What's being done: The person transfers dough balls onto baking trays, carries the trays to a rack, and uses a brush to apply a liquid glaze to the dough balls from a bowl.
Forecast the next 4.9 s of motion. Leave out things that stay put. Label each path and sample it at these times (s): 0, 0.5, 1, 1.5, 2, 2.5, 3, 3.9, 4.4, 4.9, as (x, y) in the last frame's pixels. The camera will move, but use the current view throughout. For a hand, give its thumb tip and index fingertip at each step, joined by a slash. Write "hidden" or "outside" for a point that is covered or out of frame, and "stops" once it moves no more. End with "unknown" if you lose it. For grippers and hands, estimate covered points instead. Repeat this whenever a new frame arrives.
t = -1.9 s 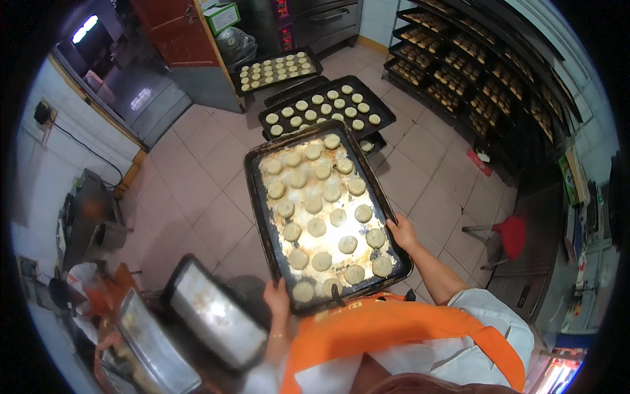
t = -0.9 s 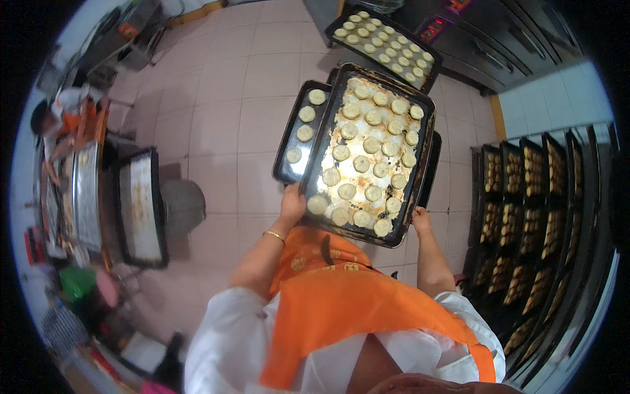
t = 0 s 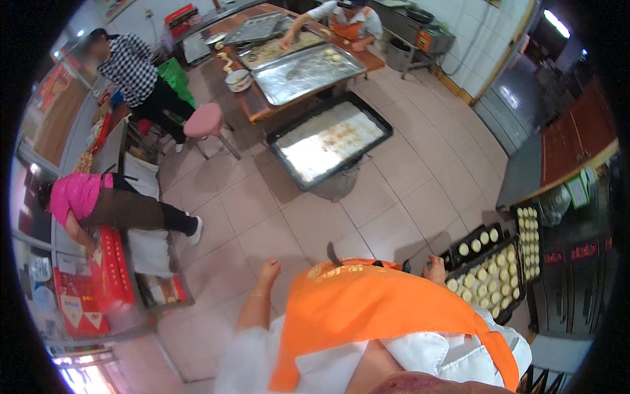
blue-rimmed enamel glaze bowl: (238, 80) (238, 80) (238, 80) (238, 80) (238, 80) (238, 80) (237, 80) (277, 87) (344, 160) (434, 181)
wide wooden pastry brush: (239, 79) (239, 79) (239, 79) (239, 79) (239, 79) (239, 79) (238, 79) (278, 87) (336, 156) (427, 180)
left hand: (280, 263)/(281, 268) (227, 230)/(229, 232) (199, 232)/(196, 235) (222, 111)/(223, 114) (240, 69)/(240, 67) (254, 67)/(254, 68) (231, 87)/(229, 91) (270, 85)/(263, 91) (337, 145)/(331, 146) (427, 166)/(413, 164)
right hand: (426, 268)/(431, 257) (369, 210)/(372, 204) (295, 148)/(296, 150) (307, 188)/(310, 191) (296, 170)/(296, 175) (247, 156)/(249, 160) (255, 141)/(255, 141) (261, 116)/(264, 115) (334, 169)/(343, 158) (416, 191)/(427, 197)

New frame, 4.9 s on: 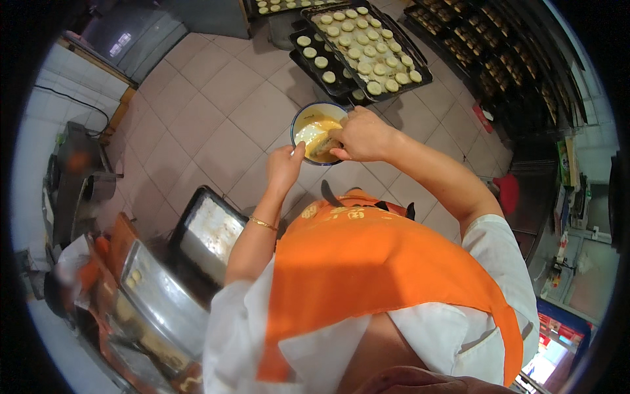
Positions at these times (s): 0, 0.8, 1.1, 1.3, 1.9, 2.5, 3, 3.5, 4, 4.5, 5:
blue-rimmed enamel glaze bowl: (321, 133) (253, 30) (241, 12) (247, 8) outside outside outside stops
wide wooden pastry brush: (329, 141) (253, 29) (246, 4) outside outside outside outside outside outside (276, 2) outside
left hand: (303, 144)/(296, 161) (240, 37)/(235, 52) (229, 18)/(224, 31) (234, 13)/(229, 25) outside/(251, 2) outside/(243, 0) (225, 1)/(223, 6) outside/(231, 1) outside stops
right hand: (343, 152)/(345, 139) (255, 23)/(266, 27) (246, 1)/(259, 4) outside outside outside outside outside (263, 3)/(263, 6) (274, 11)/(275, 13) (340, 1)/(343, 3)

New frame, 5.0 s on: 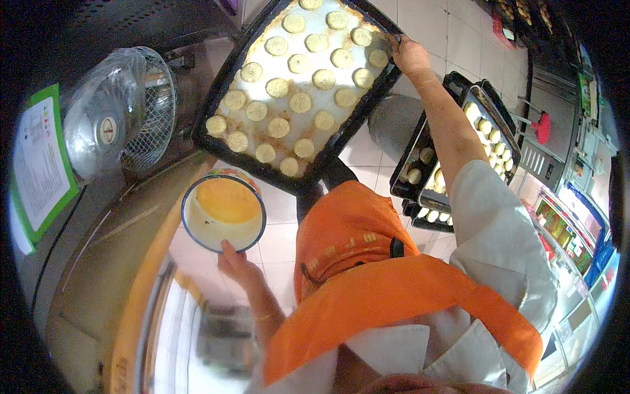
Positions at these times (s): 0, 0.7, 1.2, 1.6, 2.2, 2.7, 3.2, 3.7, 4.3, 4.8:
blue-rimmed enamel glaze bowl: (223, 212) (224, 220) (220, 229) (224, 226) (234, 195) (318, 179) (406, 212) (439, 194) (428, 203) (443, 198)
wide wooden pastry brush: (387, 44) (389, 45) (270, 84) (263, 51) (377, 39) (371, 214) (423, 238) (503, 205) (475, 117) (507, 162)
left hand: (222, 243)/(231, 237) (222, 250)/(232, 245) (220, 258)/(227, 249) (219, 256)/(230, 249) (225, 227)/(235, 227) (290, 199)/(275, 208) (378, 220)/(352, 215) (416, 205)/(396, 207) (413, 227)/(408, 237) (431, 222)/(428, 230)
right hand: (391, 49)/(395, 47) (387, 40)/(397, 42) (277, 100)/(285, 95) (270, 62)/(273, 61) (374, 40)/(384, 36) (382, 229)/(391, 205) (420, 250)/(423, 241) (511, 214)/(505, 203) (482, 117)/(479, 117) (506, 162)/(507, 164)

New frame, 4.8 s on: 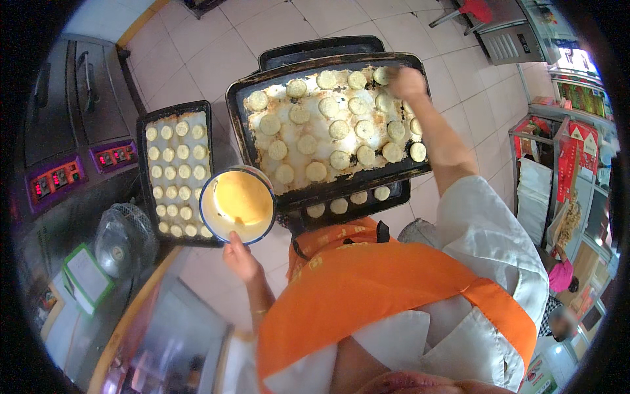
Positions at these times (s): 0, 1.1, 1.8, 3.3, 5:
blue-rimmed enamel glaze bowl: (238, 205) (216, 226) (225, 245) (337, 222) (350, 179)
wide wooden pastry brush: (392, 79) (353, 145) (351, 153) (399, 136) (381, 151)
left hand: (229, 233)/(241, 239) (211, 255)/(223, 259) (220, 272)/(229, 274) (337, 248)/(344, 245) (343, 209)/(348, 217)
right hand: (388, 82)/(397, 80) (349, 144)/(347, 140) (355, 152)/(356, 153) (408, 144)/(404, 140) (393, 142)/(385, 135)

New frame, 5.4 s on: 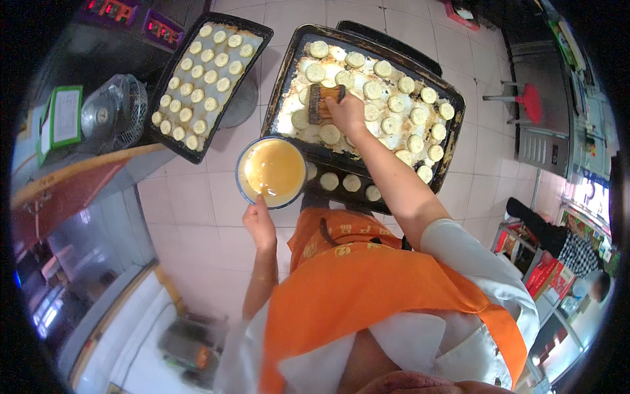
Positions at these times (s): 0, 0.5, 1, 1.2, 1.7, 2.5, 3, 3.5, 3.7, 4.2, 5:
blue-rimmed enamel glaze bowl: (272, 171) (237, 143) (255, 135) (260, 134) (258, 140) (237, 141) (227, 143) (232, 137) (248, 134) (338, 181) (365, 373)
wide wooden pastry brush: (324, 102) (446, 149) (375, 137) (449, 178) (371, 76) (329, 38) (390, 61) (388, 128) (440, 176) (396, 251) (360, 375)
left hand: (259, 198)/(265, 215) (219, 171)/(229, 181) (225, 159)/(233, 171) (231, 158)/(235, 171) (230, 171)/(237, 190) (217, 173)/(225, 193) (210, 173)/(218, 186) (208, 164)/(214, 182) (220, 155)/(223, 170) (292, 153)/(279, 164) (371, 339)/(375, 331)
right hand: (327, 99)/(336, 101) (448, 140)/(451, 147) (366, 136)/(368, 144) (444, 169)/(447, 174) (354, 78)/(357, 85) (322, 47)/(327, 53) (390, 71)/(393, 72) (390, 133)/(391, 129) (440, 169)/(444, 174) (370, 205)/(379, 199) (356, 342)/(361, 340)

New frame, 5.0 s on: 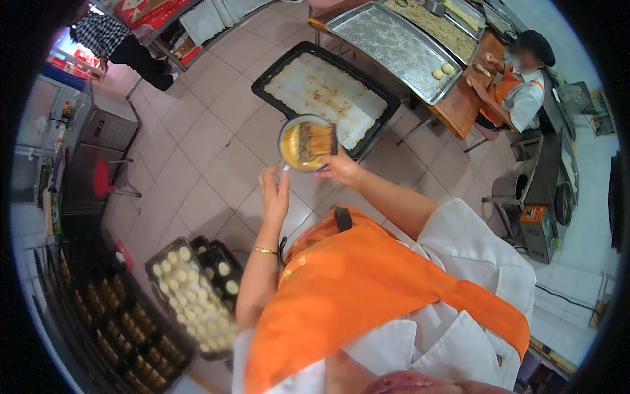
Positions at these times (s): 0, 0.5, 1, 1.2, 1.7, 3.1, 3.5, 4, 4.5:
stained metal baking tray of dough rounds: (194, 298) (194, 298) (194, 298) (194, 298) (213, 318) (219, 344) (205, 346) stops
black baking tray of dough rounds: (222, 271) (222, 271) (222, 271) (222, 271) (222, 271) (222, 271) (222, 271) (172, 236) (177, 263)
blue-rimmed enamel glaze bowl: (307, 143) (345, 132) (345, 143) hidden hidden hidden hidden hidden hidden
wide wooden pastry brush: (316, 142) (351, 131) (347, 141) hidden hidden hidden hidden hidden hidden
left hand: (281, 174)/(277, 175) (259, 324)/(268, 323) (283, 359)/(288, 357) (265, 362)/(270, 366) (248, 362)/(250, 360) (261, 393)/(266, 393) (193, 322)/(194, 324) (168, 274)/(173, 276) (170, 310)/(173, 306)
right hand: (318, 160)/(326, 141) (352, 141)/(354, 141) (302, 178)/(305, 180) (222, 225)/(220, 215) (182, 240)/(184, 236) (218, 284)/(214, 278) (179, 245)/(173, 245) (162, 189)/(161, 184) (156, 204)/(158, 201)

